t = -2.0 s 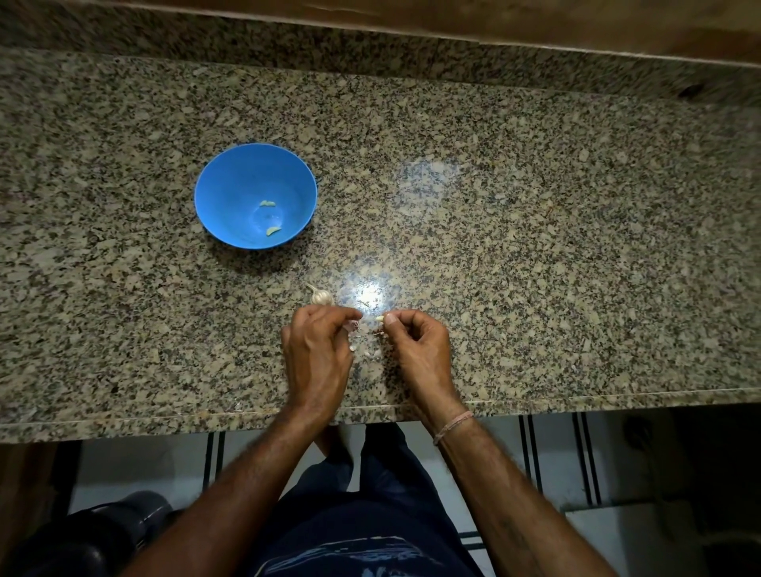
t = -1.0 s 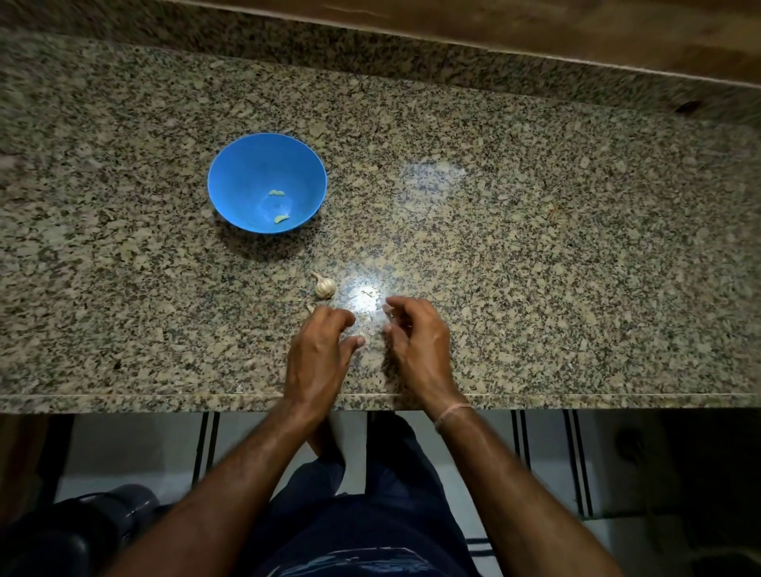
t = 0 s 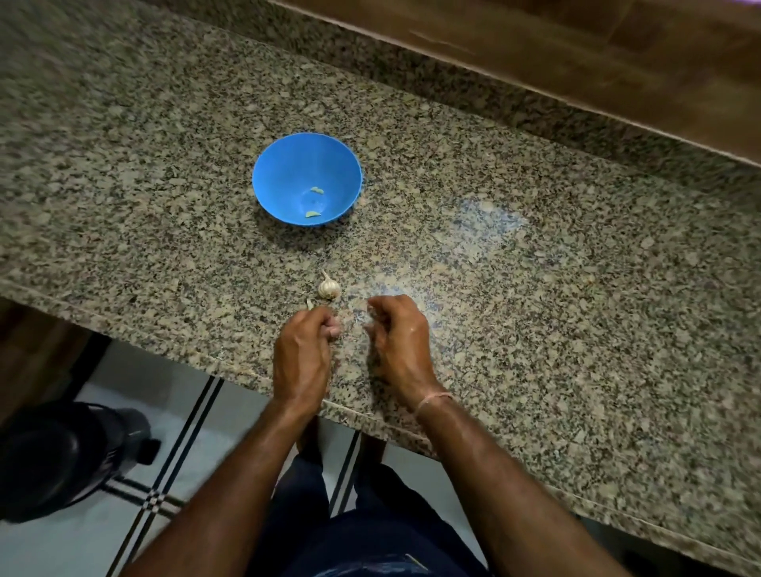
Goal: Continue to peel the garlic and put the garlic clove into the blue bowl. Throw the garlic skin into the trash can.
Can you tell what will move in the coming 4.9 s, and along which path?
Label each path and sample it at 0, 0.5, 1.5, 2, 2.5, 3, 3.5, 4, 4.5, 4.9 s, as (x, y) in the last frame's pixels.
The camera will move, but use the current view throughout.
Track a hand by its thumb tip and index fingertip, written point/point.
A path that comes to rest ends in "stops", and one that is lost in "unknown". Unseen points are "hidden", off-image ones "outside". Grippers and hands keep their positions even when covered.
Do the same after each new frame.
garlic skin scraps: hidden hidden (130, 407) hidden hidden hidden (14, 476) hidden hidden hidden
left hand: (324, 328)/(335, 323) (326, 326)/(330, 326) (118, 415)/(114, 422) outside outside (19, 494)/(13, 491) (27, 471)/(22, 460) outside outside outside
right hand: (382, 322)/(373, 300) (354, 325)/(356, 325) (150, 403)/(142, 412) outside outside (31, 466)/(32, 468) (23, 460)/(14, 468) outside outside outside/(2, 418)

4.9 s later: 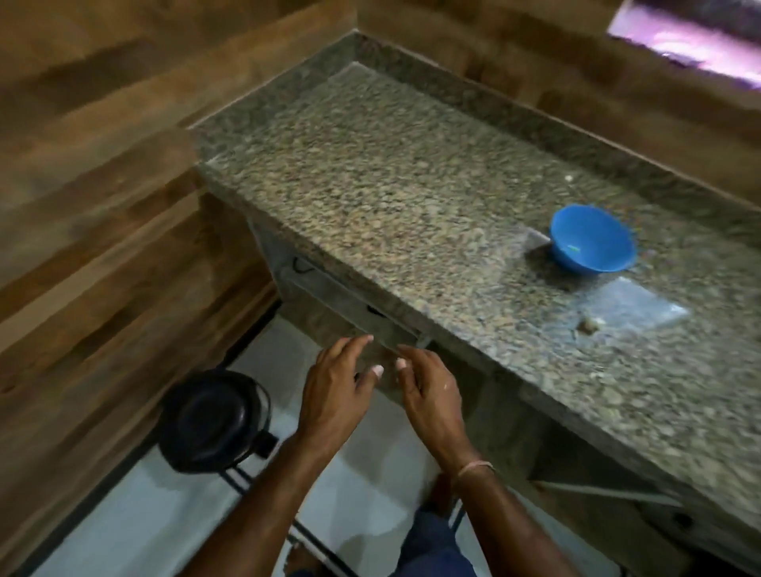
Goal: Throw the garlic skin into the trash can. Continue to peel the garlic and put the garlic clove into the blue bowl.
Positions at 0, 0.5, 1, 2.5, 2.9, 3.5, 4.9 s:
garlic bulb: (589, 325) (589, 325) (589, 325) (663, 319) (675, 324) (667, 317) hidden
left hand: (377, 365)/(369, 335) (567, 339)/(558, 321) (584, 329)/(587, 327) (675, 321)/(667, 309) (687, 324)/(680, 314) (683, 318)/(671, 312) (630, 336)/(620, 338)
right hand: (399, 361)/(394, 352) (596, 342)/(594, 327) (615, 345)/(627, 324) (687, 321)/(695, 312) (702, 323)/(708, 319) (691, 325)/(686, 317) (632, 338)/(629, 339)

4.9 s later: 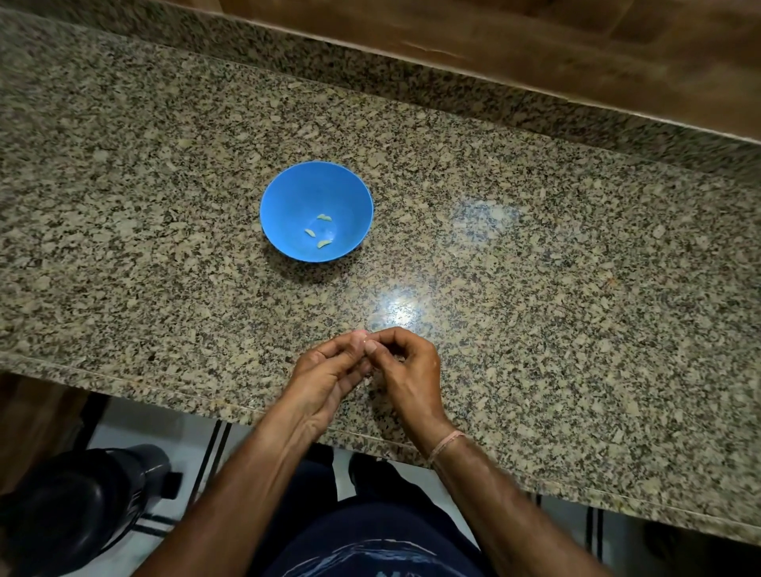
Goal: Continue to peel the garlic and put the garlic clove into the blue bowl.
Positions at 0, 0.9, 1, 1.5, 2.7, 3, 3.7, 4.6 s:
left hand: (361, 343)/(368, 335) (369, 328)/(360, 307) (370, 326)/(357, 299) (362, 367)/(341, 345) (363, 369)/(358, 375) (357, 374)/(351, 366) (357, 377)/(354, 369) (356, 360)/(363, 370)
right hand: (368, 340)/(368, 341) (396, 343)/(395, 347) (393, 356)/(395, 355) (382, 372)/(388, 378) (378, 375)/(384, 381) (377, 372)/(388, 382) (384, 372)/(389, 374) (370, 369)/(374, 394)

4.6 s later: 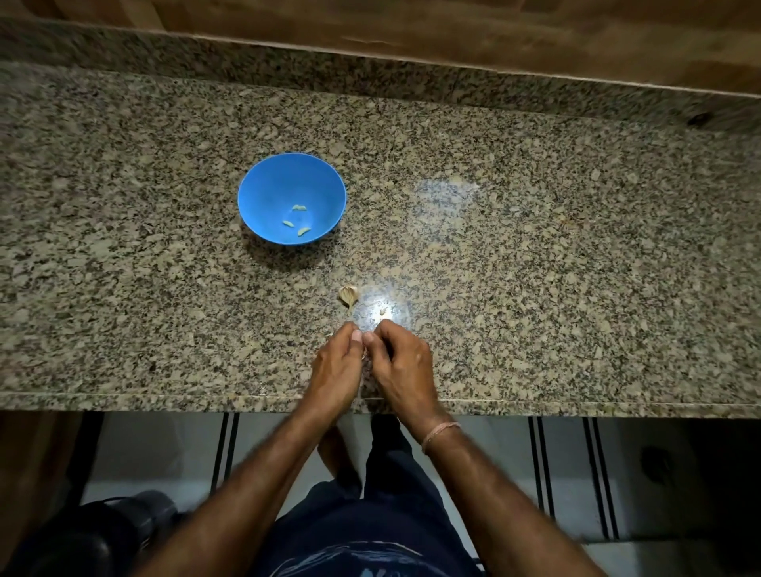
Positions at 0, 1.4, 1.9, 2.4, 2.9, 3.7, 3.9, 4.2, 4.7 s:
garlic clove: hidden hidden (375, 332) (374, 329) (383, 326) stops
left hand: (356, 327)/(364, 336) (368, 321)/(372, 347) (370, 316)/(376, 334) (367, 315)/(368, 336) (377, 326)/(377, 323) (382, 321)/(381, 319) (383, 325)/(381, 319) (381, 339)/(382, 330) (377, 318)/(382, 324)
right hand: (371, 332)/(379, 354) (376, 325)/(377, 353) (380, 317)/(378, 349) (381, 321)/(378, 339) (391, 318)/(387, 332) (393, 312)/(387, 337) (392, 313)/(390, 339) (387, 317)/(398, 336) (390, 308)/(393, 330)

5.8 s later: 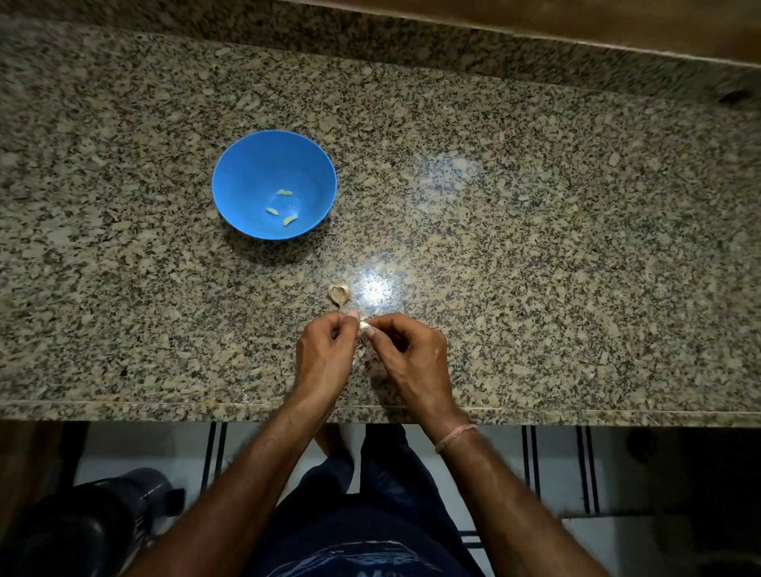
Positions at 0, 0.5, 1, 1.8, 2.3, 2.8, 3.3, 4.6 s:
left hand: (353, 307)/(358, 340) (364, 315)/(366, 342) (371, 327)/(370, 335) (361, 324)/(368, 326) (365, 322)/(366, 327) (362, 332)/(370, 345) (363, 334)/(366, 346) (363, 325)/(365, 321)
right hand: (369, 330)/(368, 325) (378, 329)/(380, 342) (373, 326)/(381, 342) (385, 326)/(383, 323) (374, 329)/(374, 323) (375, 329)/(380, 346) (373, 330)/(379, 343) (378, 329)/(378, 321)

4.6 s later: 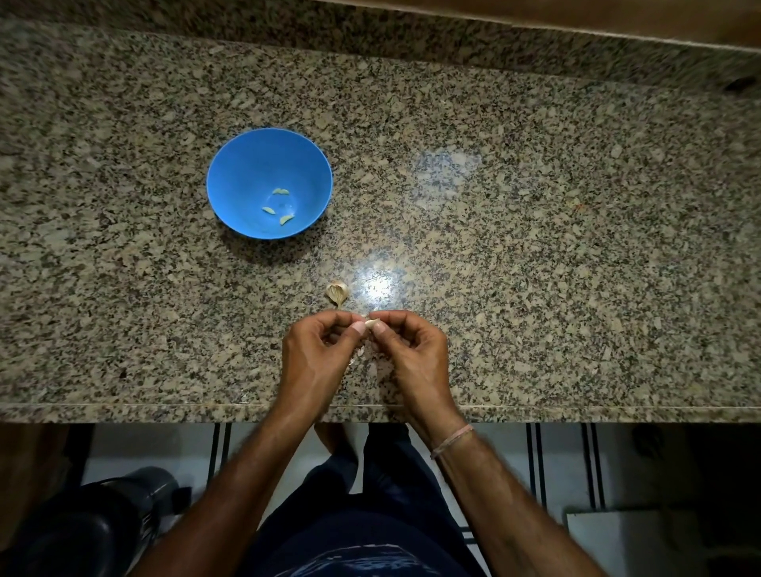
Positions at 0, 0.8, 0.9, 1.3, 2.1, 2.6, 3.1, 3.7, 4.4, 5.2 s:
left hand: (361, 324)/(363, 320) (360, 324)/(360, 325) (361, 325)/(361, 325) (367, 327)/(369, 324) (364, 330)/(366, 331) (366, 332)/(369, 335) (367, 321)/(368, 329) (362, 325)/(366, 324) (363, 319)/(369, 324) (367, 328)/(377, 346)

